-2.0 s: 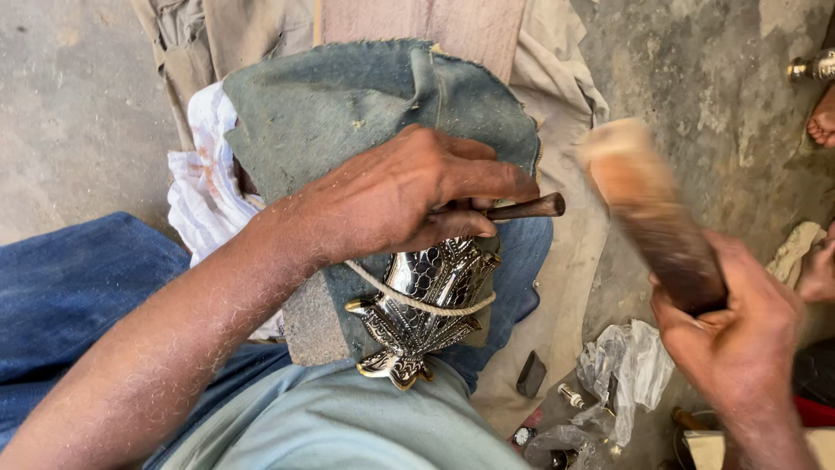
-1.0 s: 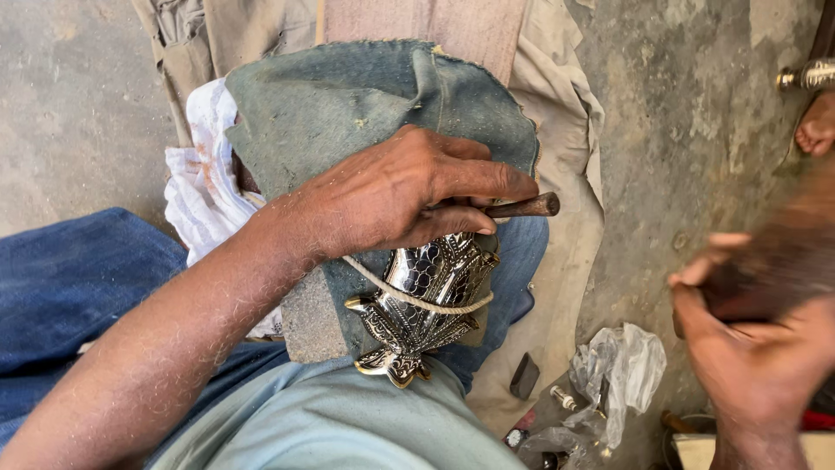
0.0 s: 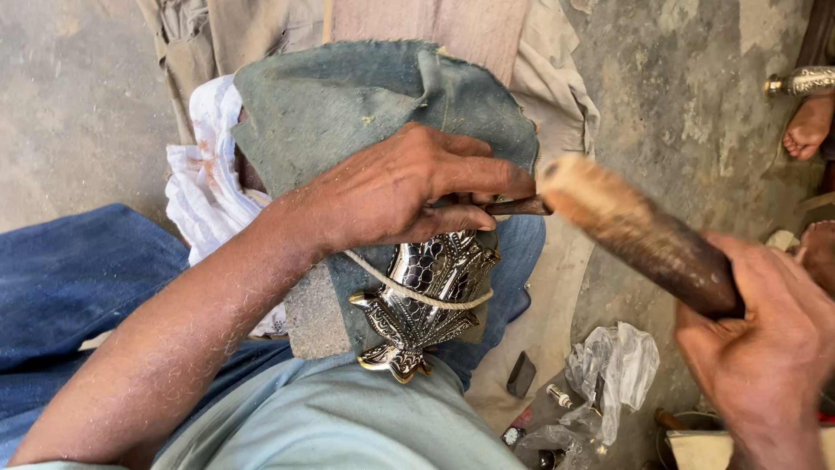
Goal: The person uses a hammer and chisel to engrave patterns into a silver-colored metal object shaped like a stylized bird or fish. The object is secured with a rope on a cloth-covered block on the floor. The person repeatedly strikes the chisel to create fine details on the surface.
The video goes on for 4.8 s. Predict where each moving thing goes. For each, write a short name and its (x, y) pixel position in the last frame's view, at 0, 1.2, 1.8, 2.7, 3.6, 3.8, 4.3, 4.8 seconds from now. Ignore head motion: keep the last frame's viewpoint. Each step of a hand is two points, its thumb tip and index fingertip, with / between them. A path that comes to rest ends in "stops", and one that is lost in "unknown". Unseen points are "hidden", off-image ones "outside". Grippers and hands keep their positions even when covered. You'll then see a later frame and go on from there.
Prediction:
thick wooden mallet stick: (646, 240) (788, 278) (775, 270) (749, 190) (643, 231) (753, 292) (788, 285) (774, 261)
dark metal chisel: (504, 208) (509, 194) (503, 194) (508, 190) (501, 210) (516, 165) (512, 187) (515, 202)
left hand: (495, 231)/(538, 183) (492, 222)/(528, 165) (487, 220)/(525, 167) (494, 222)/(533, 167) (498, 236)/(533, 192) (497, 214)/(511, 160) (509, 216)/(536, 169) (498, 223)/(545, 186)
right hand: (683, 280)/(707, 256) (709, 269)/(752, 233) (686, 277)/(733, 240) (681, 269)/(703, 234) (692, 291)/(713, 245) (681, 274)/(727, 256) (674, 328)/(737, 266) (647, 332)/(678, 310)

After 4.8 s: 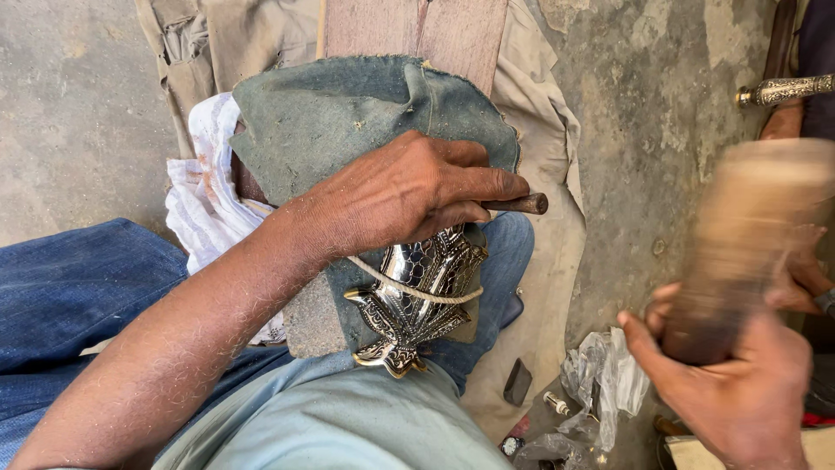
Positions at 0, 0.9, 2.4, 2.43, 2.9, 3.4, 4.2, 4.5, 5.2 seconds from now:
thick wooden mallet stick: (740, 255) (621, 264) (660, 268) (738, 278) (720, 273) (758, 277) (652, 265) (764, 299) (684, 269)
right hand: (632, 326)/(659, 304) (598, 321)/(634, 302) (602, 323)/(636, 312) (610, 319)/(641, 310) (607, 318)/(650, 297) (623, 300)/(645, 301) (618, 313)/(648, 301) (631, 297)/(648, 302) (630, 307)/(663, 291)

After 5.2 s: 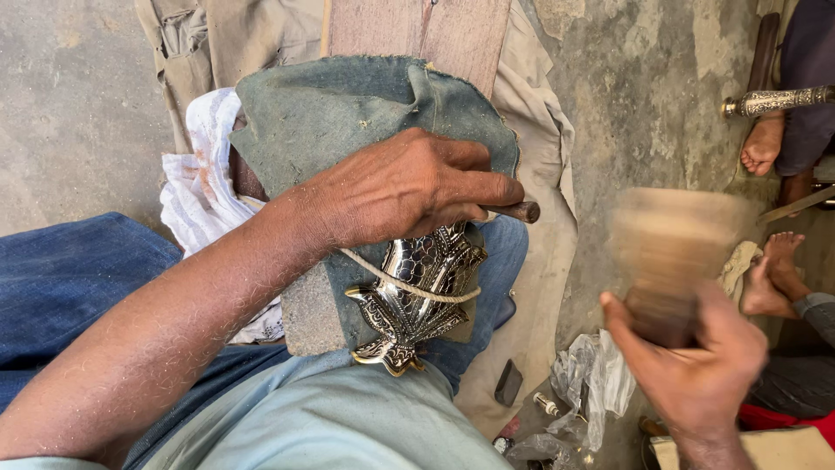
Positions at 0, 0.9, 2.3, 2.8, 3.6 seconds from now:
thick wooden mallet stick: (671, 268) (756, 318) (637, 253) (749, 275) (592, 261)
dark metal chisel: (500, 208) (497, 202) (488, 206) (491, 202) (484, 200)
left hand: (477, 220)/(528, 199) (480, 222)/(520, 190) (470, 222)/(513, 192) (477, 222)/(506, 188) (479, 219)/(502, 184)
right hand: (621, 305)/(651, 289) (646, 297)/(669, 296) (631, 295)/(661, 291) (638, 297)/(667, 289) (618, 306)/(654, 272)

